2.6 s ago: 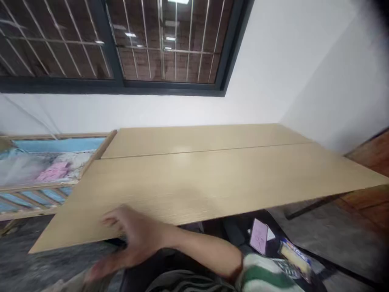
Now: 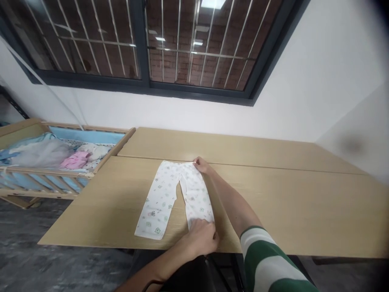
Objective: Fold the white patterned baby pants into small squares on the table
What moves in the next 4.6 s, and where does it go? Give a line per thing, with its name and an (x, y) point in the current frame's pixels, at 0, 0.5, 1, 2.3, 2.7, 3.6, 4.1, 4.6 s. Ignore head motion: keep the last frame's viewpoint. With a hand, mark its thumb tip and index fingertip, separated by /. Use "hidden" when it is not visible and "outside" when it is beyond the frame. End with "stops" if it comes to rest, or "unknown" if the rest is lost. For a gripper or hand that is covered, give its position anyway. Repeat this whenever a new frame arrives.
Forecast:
white patterned baby pants: (179, 193) (163, 198) (158, 200) (170, 200) (174, 209) (178, 187) (174, 187) (174, 187)
left hand: (216, 234)/(212, 239) (161, 226)/(156, 246) (143, 232)/(140, 222) (167, 246)/(168, 232) (153, 255)/(167, 248) (175, 189)/(172, 179) (178, 219)/(172, 207) (170, 213)/(171, 206)
right hand: (194, 164)/(195, 162) (173, 155)/(175, 150) (150, 165)/(152, 158) (169, 185)/(164, 179) (186, 254)/(175, 248) (178, 178)/(177, 168) (166, 198)/(159, 188) (172, 178)/(171, 167)

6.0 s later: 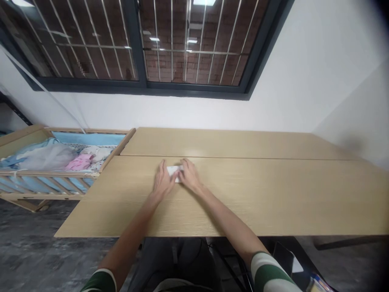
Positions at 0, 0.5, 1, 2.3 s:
left hand: (174, 172)/(166, 161) (175, 181)/(168, 169) (173, 179)/(174, 169) (187, 194)/(180, 182)
right hand: (179, 171)/(180, 161) (181, 176)/(180, 165) (184, 179)/(180, 168) (176, 176)/(169, 170)

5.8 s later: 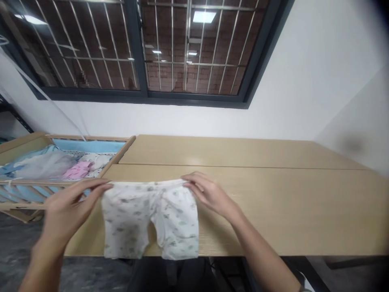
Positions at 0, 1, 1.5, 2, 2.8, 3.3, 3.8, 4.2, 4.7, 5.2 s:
white patterned baby pants: (152, 213) (181, 197) (180, 198) (176, 198) (157, 204) (156, 199) (156, 199) (156, 199) (167, 208) (175, 200)
right hand: (187, 185)/(180, 180) (196, 168)/(196, 166) (195, 168)/(196, 166) (187, 161)/(189, 158) (163, 164)/(163, 161) (143, 238)/(134, 224) (161, 179)/(159, 171) (171, 172)/(167, 164) (184, 263)/(172, 251) (184, 193)/(183, 186)

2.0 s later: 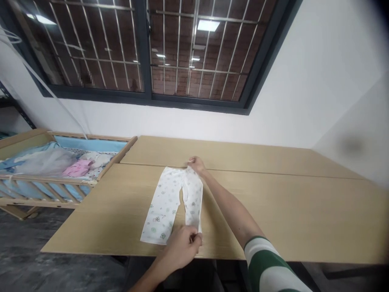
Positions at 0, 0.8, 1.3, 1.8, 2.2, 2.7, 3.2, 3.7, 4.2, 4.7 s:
white patterned baby pants: (177, 200) (159, 204) (162, 198) (162, 198) (162, 198) (171, 209) (178, 201) (182, 198) (178, 197) (178, 197)
left hand: (200, 233)/(199, 247) (142, 236)/(141, 246) (161, 257)/(162, 240) (158, 257)/(164, 235) (175, 254)/(176, 235) (157, 261)/(170, 257) (168, 196)/(171, 193) (176, 196)/(175, 188) (182, 227)/(176, 213) (166, 217)/(171, 213)
right hand: (188, 164)/(190, 161) (164, 165)/(165, 163) (144, 238)/(135, 224) (162, 181)/(161, 173) (172, 174)/(168, 166) (183, 265)/(172, 252) (185, 195)/(184, 188) (181, 182)/(181, 175) (167, 204)/(160, 194) (178, 194)/(175, 186)

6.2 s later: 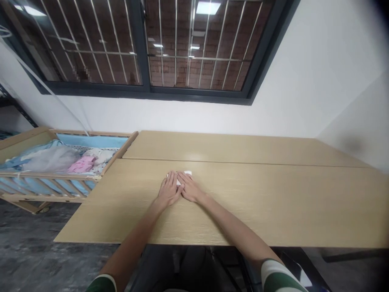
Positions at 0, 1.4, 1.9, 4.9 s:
white patterned baby pants: (180, 179) (182, 186) (181, 183) (161, 206)
left hand: (181, 184)/(176, 172) (177, 192)/(173, 187) (190, 207)/(186, 201) (127, 177)/(124, 178)
right hand: (179, 186)/(176, 174) (180, 176)/(182, 169) (176, 198)/(167, 190) (186, 180)/(187, 176)

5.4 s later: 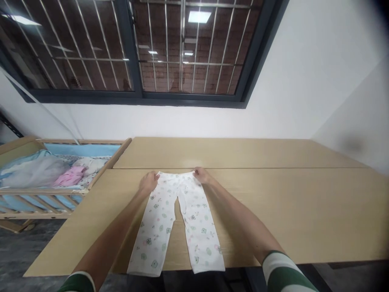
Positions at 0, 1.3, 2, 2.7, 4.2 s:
white patterned baby pants: (177, 213) (175, 206) (157, 212) (158, 211) (174, 219)
left hand: (159, 174)/(157, 178) (201, 236)/(199, 252) (134, 244)/(135, 242) (159, 264)/(153, 239) (161, 228)/(163, 220)
right hand: (194, 173)/(193, 174) (189, 167)/(191, 164) (154, 169)/(156, 166) (149, 196)/(148, 184) (186, 225)/(186, 225)

